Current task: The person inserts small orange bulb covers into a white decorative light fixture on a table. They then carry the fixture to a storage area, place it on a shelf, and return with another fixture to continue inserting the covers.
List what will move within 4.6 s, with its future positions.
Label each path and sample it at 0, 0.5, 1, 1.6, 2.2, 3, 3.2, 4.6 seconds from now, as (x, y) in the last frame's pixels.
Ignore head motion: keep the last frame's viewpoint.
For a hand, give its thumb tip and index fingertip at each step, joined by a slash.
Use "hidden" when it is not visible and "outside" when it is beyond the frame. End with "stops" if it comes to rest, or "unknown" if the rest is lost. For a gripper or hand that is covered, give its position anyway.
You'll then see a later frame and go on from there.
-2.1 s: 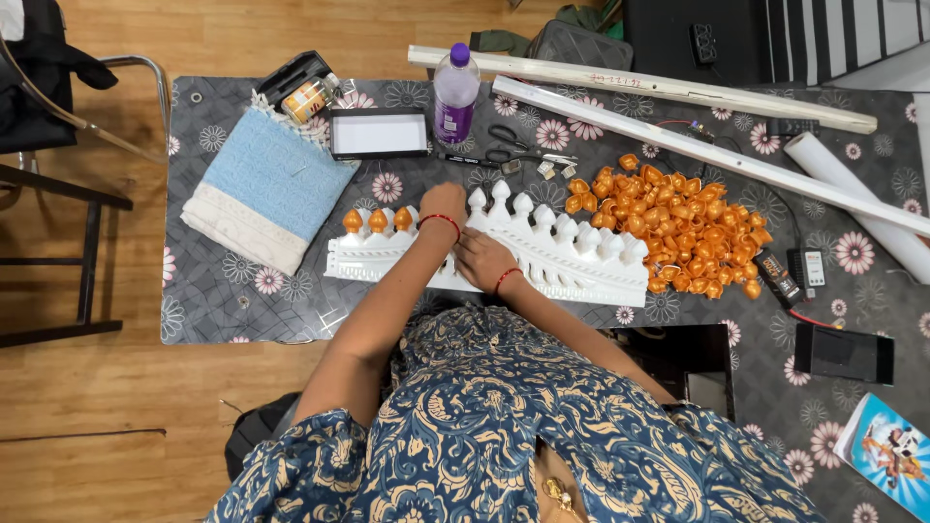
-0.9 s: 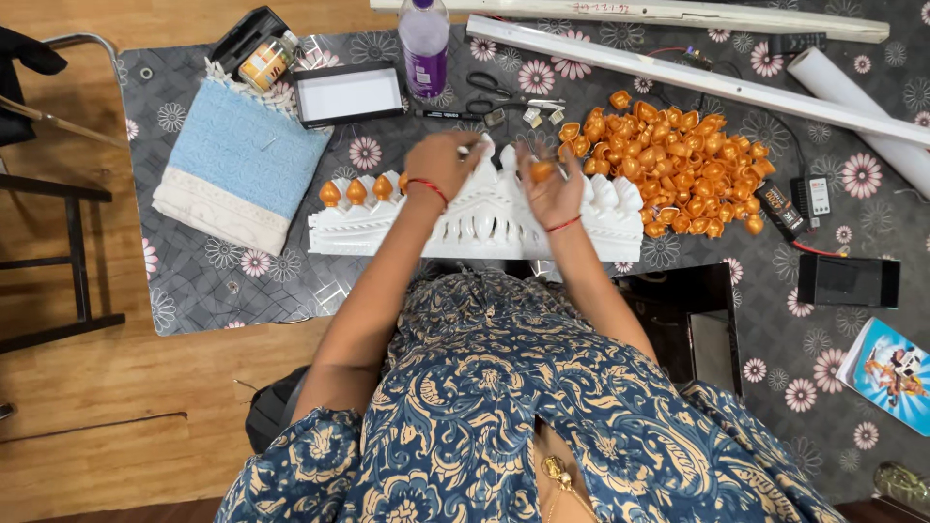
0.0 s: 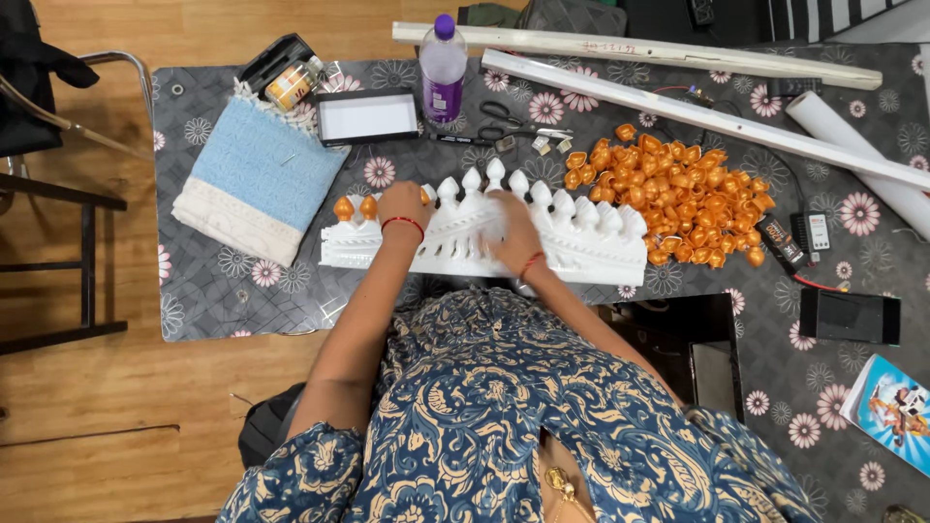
small orange bulb cover: (424, 196) (424, 190) (423, 185) (490, 190) (564, 195) hidden hidden hidden
small orange bulb cover: (388, 190) (388, 190) (388, 190) (388, 190) (388, 190) (388, 190) (388, 190) (409, 198)
left hand: (434, 200)/(415, 197) (438, 196)/(415, 194) (438, 189)/(413, 187) (423, 173)/(405, 171) (467, 195)/(453, 172) (418, 221)/(398, 210) (379, 197)/(363, 185) (409, 212)/(393, 194)
right hand: (476, 231)/(487, 191) (462, 280)/(449, 218) (465, 272)/(445, 215) (462, 283)/(449, 227) (575, 170)/(565, 168) (661, 174)/(693, 164) (510, 231)/(529, 187) (465, 281)/(439, 231)

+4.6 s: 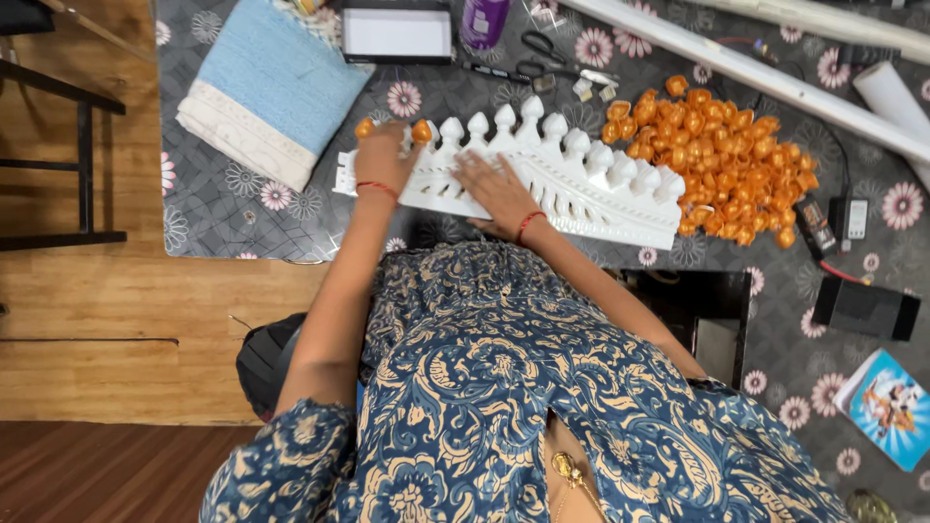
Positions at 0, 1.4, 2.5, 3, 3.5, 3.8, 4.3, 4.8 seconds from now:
small orange bulb cover: (354, 139) (354, 139) (354, 139) (354, 139) (360, 148) (364, 144) (366, 145) (326, 130)
left hand: (422, 143)/(406, 121) (419, 111)/(414, 93) (402, 137)/(392, 128) (381, 63)/(386, 56) (372, 138)/(355, 134) (391, 154)/(351, 151) (384, 152)/(355, 146) (345, 127)/(337, 127)
right hand: (471, 226)/(450, 169) (454, 210)/(420, 168) (454, 216)/(419, 174) (450, 220)/(414, 180) (455, 224)/(419, 184) (456, 227)/(421, 186) unknown

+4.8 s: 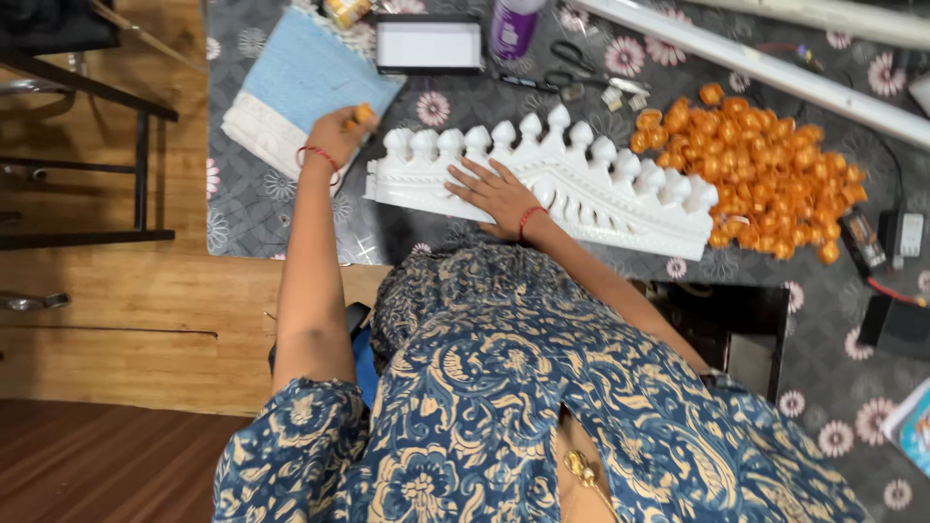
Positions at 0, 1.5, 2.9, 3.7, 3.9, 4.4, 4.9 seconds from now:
white decorative light fixture: (546, 180) (530, 188) (528, 194) (547, 191) (553, 190) (562, 185) (573, 176)
small orange bulb cover: (362, 115) (332, 172) (306, 213) (323, 204) (331, 199) (324, 193) (275, 181)
left hand: (381, 114)/(373, 115) (350, 165)/(339, 174) (311, 203)/(320, 211) (337, 199)/(329, 206) (346, 193)/(337, 201) (339, 186)/(328, 192) (288, 171)/(289, 183)
right hand: (482, 229)/(446, 184) (668, 211)/(664, 231) (667, 199)/(674, 188) (679, 204)/(679, 193) (686, 209)/(678, 193) (673, 221)/(673, 175) (699, 198)/(718, 184)

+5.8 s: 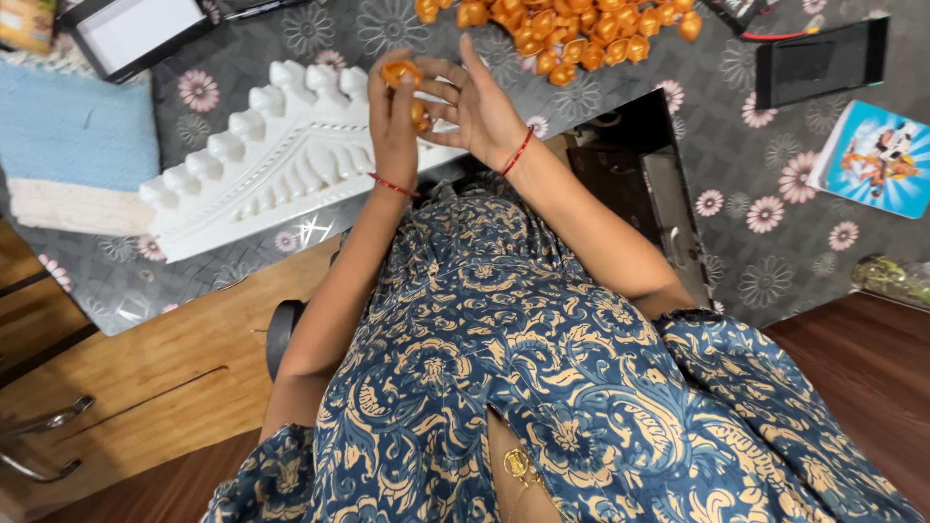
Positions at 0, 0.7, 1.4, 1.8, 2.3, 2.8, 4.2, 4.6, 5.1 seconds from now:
white decorative light fixture: (312, 148) (312, 148) (312, 148) (312, 148) (312, 148) (65, 323) (151, 361) (178, 343) (188, 319)
small orange bulb cover: (400, 73) (434, 121) hidden hidden hidden hidden hidden hidden hidden
left hand: (406, 72)/(407, 54) (425, 92)/(427, 72) (285, 280)/(292, 263) (254, 306)/(257, 290) (204, 349)/(211, 335) (70, 331)/(106, 309) (180, 375)/(187, 352) (188, 386)/(198, 353) (177, 377)/(186, 342)
right hand: (469, 49)/(421, 68) (520, 88)/(505, 90) (405, 119)/(420, 63) (402, 109)/(418, 67) (410, 135)/(422, 72) (117, 196)/(131, 159) (80, 326)/(125, 291) (97, 333)/(149, 309) (100, 294)/(152, 275)

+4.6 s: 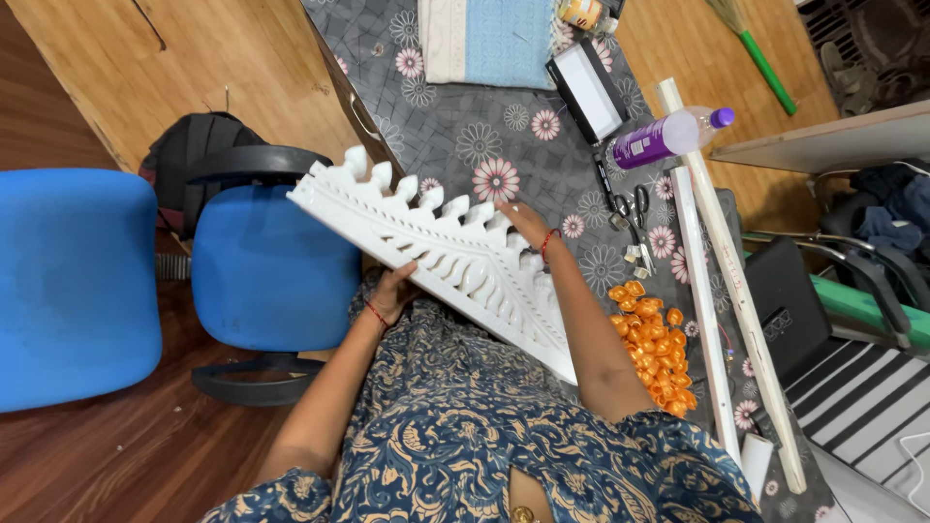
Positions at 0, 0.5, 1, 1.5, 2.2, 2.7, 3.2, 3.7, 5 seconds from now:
white decorative light fixture: (480, 266) (495, 266) (440, 230) (406, 202) (410, 165) (402, 143) (320, 101) (339, 52) outside
left hand: (416, 259)/(426, 245) (426, 250)/(438, 234) (363, 198)/(368, 189) (335, 191)/(342, 182) (368, 129)/(372, 122) (296, 18)/(307, 26) outside outside outside
right hand: (486, 195)/(483, 214) (521, 199)/(507, 213) (447, 146)/(445, 164) (429, 126)/(434, 147) (481, 93)/(473, 115) outside/(403, 18) outside outside outside

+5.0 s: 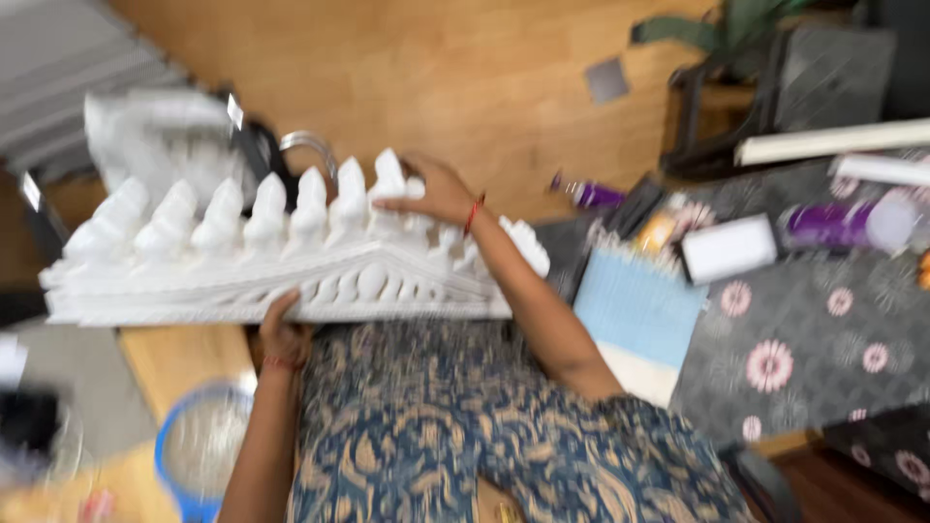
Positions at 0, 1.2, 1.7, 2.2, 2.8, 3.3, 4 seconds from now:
white decorative light fixture: (371, 261) outside outside outside outside outside outside
left hand: (316, 295)/(303, 277) outside outside outside outside outside outside
right hand: (381, 208)/(389, 163) outside outside outside outside outside outside

